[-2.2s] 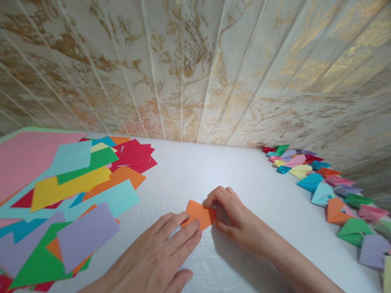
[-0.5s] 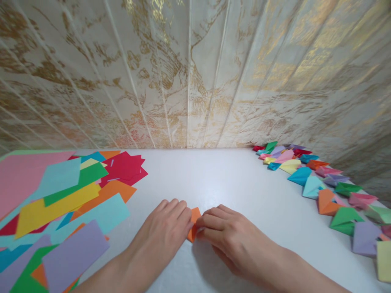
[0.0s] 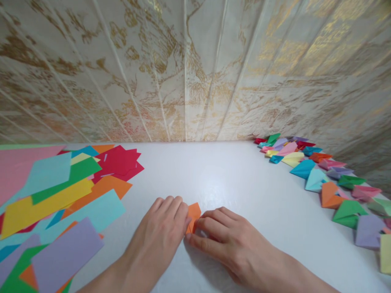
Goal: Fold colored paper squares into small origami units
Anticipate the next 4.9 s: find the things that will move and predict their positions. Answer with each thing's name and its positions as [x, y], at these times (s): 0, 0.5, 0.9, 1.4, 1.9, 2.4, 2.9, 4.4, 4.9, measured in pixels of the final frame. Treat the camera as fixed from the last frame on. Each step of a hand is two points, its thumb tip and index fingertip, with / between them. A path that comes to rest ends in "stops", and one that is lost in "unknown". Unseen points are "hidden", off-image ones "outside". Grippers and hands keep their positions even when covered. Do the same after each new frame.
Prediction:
small folded orange paper: [192, 217] [187, 218] [186, 218] [186, 218] [190, 219] [196, 223] [189, 214] [189, 215] [185, 215]
left hand: [179, 211]/[182, 223] [175, 252]/[189, 236] [180, 260]/[189, 239] [181, 262]/[188, 240] [158, 242]/[160, 216] [182, 213]/[193, 213] [186, 226]/[188, 216] [184, 219]/[190, 218] [177, 210]/[177, 217]
right hand: [203, 247]/[186, 241] [203, 246]/[192, 251] [208, 239]/[190, 244] [204, 243]/[189, 249] [198, 254]/[188, 252] [215, 217]/[189, 219] [203, 222]/[192, 218] [194, 223]/[184, 216] [193, 210]/[192, 216]

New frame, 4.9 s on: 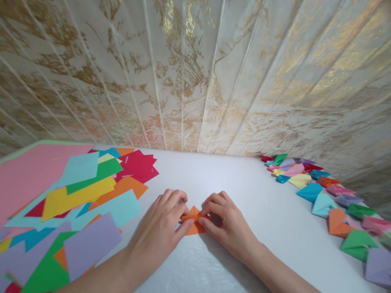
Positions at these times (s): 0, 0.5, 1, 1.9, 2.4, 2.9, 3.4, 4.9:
small folded orange paper: [194, 221] [195, 221] [196, 221] [198, 219] [196, 212] [195, 210] stops
left hand: [187, 216]/[187, 222] [187, 215]/[191, 208] [182, 217]/[197, 211] [184, 227]/[197, 220] [189, 217]/[191, 223] [186, 208]/[186, 217] [186, 206]/[186, 214] [185, 205]/[190, 206]
right hand: [201, 218]/[201, 223] [200, 216]/[200, 214] [214, 217]/[202, 210] [206, 212]/[204, 222] [205, 217]/[203, 220] [202, 206]/[207, 212] [202, 206]/[208, 211] [203, 201]/[208, 209]

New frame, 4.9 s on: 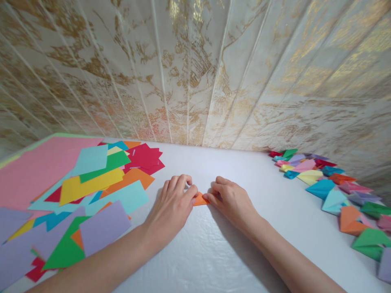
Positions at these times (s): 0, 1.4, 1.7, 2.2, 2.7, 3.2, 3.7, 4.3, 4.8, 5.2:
small folded orange paper: [200, 199] [201, 199] [202, 199] [201, 199] [202, 197] [202, 199] [202, 201] [201, 183] [202, 190] [201, 190]
left hand: [190, 197]/[195, 197] [189, 199]/[199, 198] [191, 199]/[199, 198] [193, 203]/[200, 200] [197, 200]/[196, 202] [198, 202]/[198, 201] [197, 201]/[197, 206] [205, 194]/[199, 193] [209, 203]/[204, 204] [209, 201]/[203, 204]
right hand: [208, 194]/[213, 202] [213, 194]/[209, 196] [197, 201]/[200, 193] [215, 198]/[210, 192] [206, 201]/[201, 201] [203, 201]/[198, 201] [202, 202]/[196, 203] [204, 192]/[198, 194] [202, 195]/[202, 196] [200, 196]/[200, 194]

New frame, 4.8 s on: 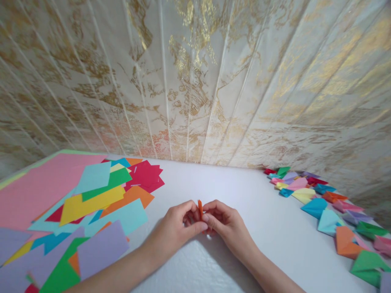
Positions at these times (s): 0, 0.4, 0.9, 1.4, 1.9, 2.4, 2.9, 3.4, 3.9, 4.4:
small folded orange paper: [200, 210] [200, 210] [200, 211] [201, 209] [206, 211] [210, 215] [206, 216] [202, 214] [202, 215] [199, 215]
left hand: [207, 224]/[202, 225] [207, 222]/[201, 225] [208, 225]/[200, 224] [207, 222]/[200, 221] [201, 220]/[200, 203] [209, 224]/[213, 219] [203, 217]/[206, 213] [202, 213]/[202, 214] [202, 210]/[200, 218] [199, 212]/[199, 218]
right hand: [200, 215]/[200, 216] [198, 217]/[199, 214] [200, 215]/[199, 213] [201, 214]/[197, 212] [209, 214]/[200, 212] [209, 216]/[197, 211] [214, 214]/[199, 212] [205, 214]/[200, 210] [205, 212]/[203, 218] [212, 218]/[198, 220]

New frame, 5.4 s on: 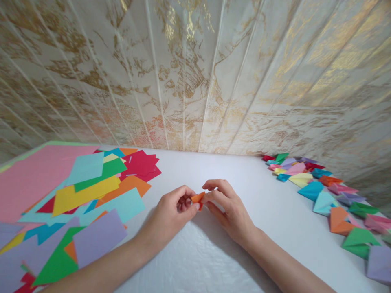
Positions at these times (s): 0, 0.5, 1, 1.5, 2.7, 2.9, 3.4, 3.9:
left hand: [198, 203]/[198, 205] [195, 204]/[194, 208] [196, 207]/[192, 210] [193, 209]/[194, 212] [199, 202]/[201, 190] [200, 204]/[202, 199] [194, 199]/[200, 205] [196, 201]/[203, 207]
right hand: [208, 199]/[201, 206] [204, 205]/[199, 214] [202, 209]/[199, 219] [201, 210]/[199, 218] [212, 198]/[204, 204] [203, 199]/[203, 201] [202, 199]/[201, 202] [202, 200]/[205, 198]

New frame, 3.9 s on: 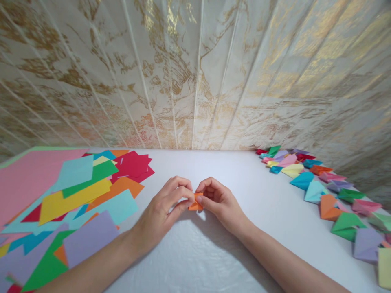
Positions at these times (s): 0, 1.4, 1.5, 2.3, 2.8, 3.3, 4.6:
left hand: [188, 198]/[195, 205] [188, 200]/[194, 208] [188, 199]/[193, 208] [189, 200]/[186, 205] [193, 202]/[191, 211] [194, 198]/[190, 196] [189, 195]/[192, 204]

